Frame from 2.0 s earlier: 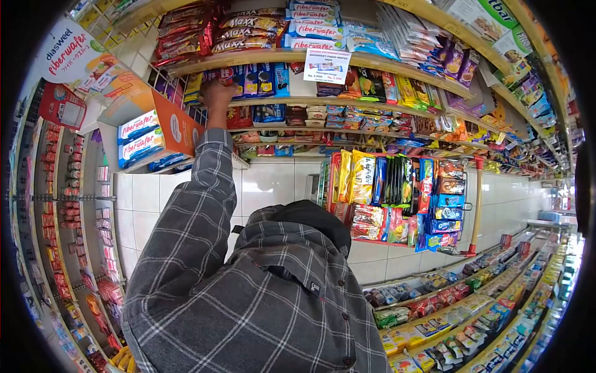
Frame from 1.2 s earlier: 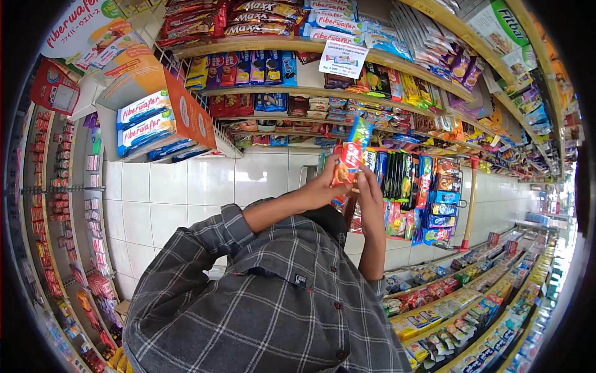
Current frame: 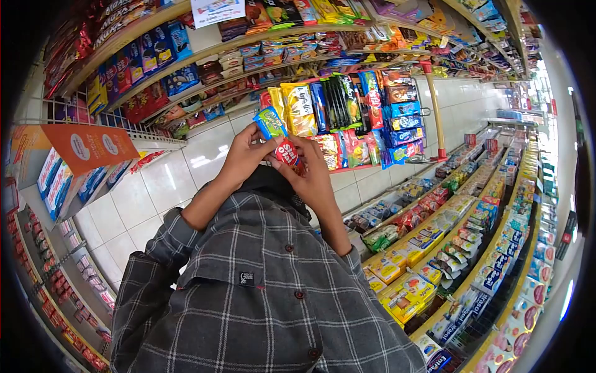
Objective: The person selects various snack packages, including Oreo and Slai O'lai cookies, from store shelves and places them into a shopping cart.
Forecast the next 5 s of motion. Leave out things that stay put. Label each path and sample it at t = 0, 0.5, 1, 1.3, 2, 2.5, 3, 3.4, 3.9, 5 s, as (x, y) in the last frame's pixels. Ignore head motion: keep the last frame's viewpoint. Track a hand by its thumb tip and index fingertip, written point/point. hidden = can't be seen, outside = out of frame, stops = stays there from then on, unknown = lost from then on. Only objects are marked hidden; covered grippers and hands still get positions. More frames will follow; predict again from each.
red and blue Slai O'lai cookie pack: (282, 145) (377, 100) (369, 94) (368, 94) (370, 93) (368, 94) (371, 99) stops
red and blue Slai O'lai cookie pack: hidden hidden hidden hidden hidden hidden hidden hidden (108, 77) (124, 79)
left hand: (279, 139)/(277, 125) (280, 146)/(285, 143) (302, 162)/(301, 158) (317, 161)/(316, 157) (326, 157)/(323, 154) (323, 158)/(321, 155) (286, 149)/(286, 145) (180, 110)/(182, 105) (123, 80)/(114, 78) (130, 87)/(126, 87)
right hand: (280, 165)/(295, 138) (375, 108)/(384, 103) (367, 103)/(383, 93) (368, 102)/(383, 91) (371, 102)/(386, 88) (372, 109)/(380, 91) (355, 132)/(356, 133) (316, 174)/(311, 171) (297, 175)/(294, 183) (287, 171)/(287, 178)

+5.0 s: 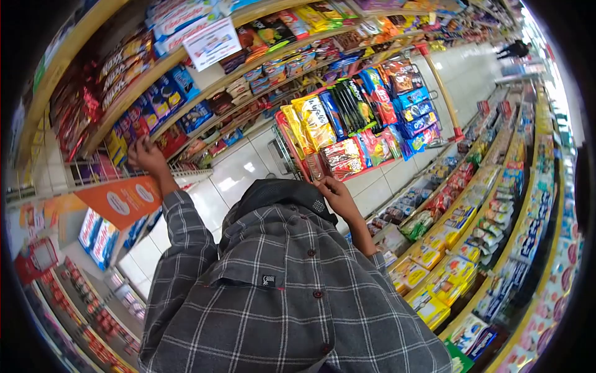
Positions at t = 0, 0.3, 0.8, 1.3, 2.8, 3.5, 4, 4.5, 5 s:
red and blue Slai O'lai cookie pack: (141, 129) (139, 128) (135, 136) (290, 147) (378, 93) stops
left hand: (148, 136)/(145, 135) (137, 133)/(135, 134) (141, 148)/(140, 149) (297, 191)/(312, 187) (343, 179)/(337, 167) (331, 191)/(325, 180) (326, 195)/(318, 185) (321, 198)/(314, 189) (318, 197)/(312, 188)
right hand: (316, 184)/(318, 190) (322, 187)/(321, 192) (314, 177)/(313, 178) (320, 149)/(307, 140) (389, 107)/(393, 93) (400, 92)/(403, 78) (392, 80)/(394, 65) (399, 73)/(406, 63) (415, 101)/(415, 93)

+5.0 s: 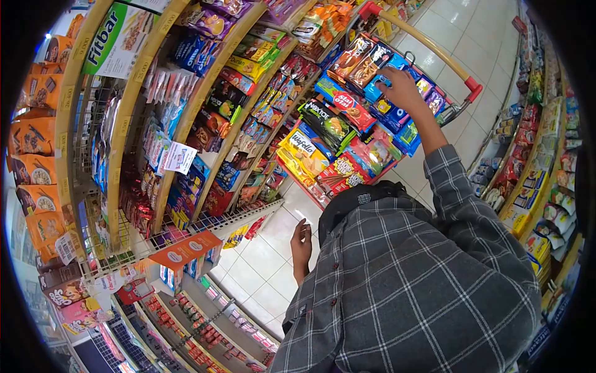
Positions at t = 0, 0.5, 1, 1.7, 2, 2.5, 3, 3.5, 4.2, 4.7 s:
red and blue Slai O'lai cookie pack: (345, 103) (345, 103) (342, 100) (341, 97) (342, 98) (336, 98) (333, 96) (347, 105) (345, 98) (345, 98)
left hand: (309, 228)/(305, 220) (318, 219)/(315, 211) (313, 220)/(310, 211) (299, 233)/(297, 226) (289, 231)/(287, 224) (294, 232)/(292, 226) (304, 235)/(301, 228) (309, 247)/(306, 242) (306, 250)/(304, 245) (269, 236)/(268, 230)
right hand: (378, 85)/(378, 74) (395, 102)/(395, 89) (355, 124)/(356, 104) (348, 117)/(349, 89) (348, 116)/(349, 91) (334, 109)/(335, 81) (332, 104)/(325, 79) (318, 97)/(318, 88) (327, 142)/(323, 129) (340, 145)/(346, 130)

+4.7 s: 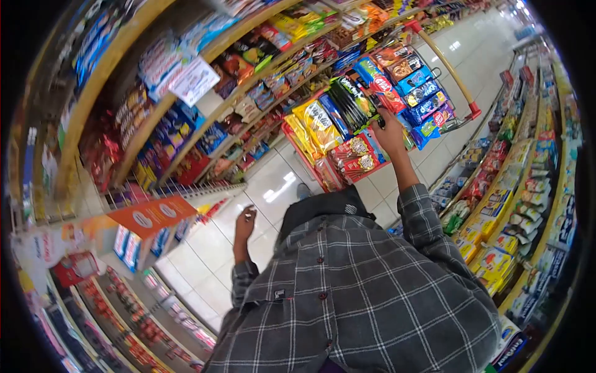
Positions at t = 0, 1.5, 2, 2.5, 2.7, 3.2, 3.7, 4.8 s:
yellow and blue Slai O'lai cookie pack: (144, 173) (141, 178) (224, 161) (344, 110) (357, 92) (359, 89) (363, 91) (361, 96)
left hand: (255, 212)/(253, 205) (142, 167)/(146, 167) (234, 181)/(243, 181) (311, 193)/(311, 180) (292, 193)/(285, 185) (303, 223)/(296, 223) (320, 226)/(312, 226) (281, 211)/(277, 207)
right hand: (374, 121)/(381, 110) (348, 192)/(347, 188) (274, 164)/(265, 168) (349, 133)/(355, 114) (362, 107)/(368, 87) (365, 112)/(362, 94) (370, 114)/(361, 96) (367, 125)/(362, 104)

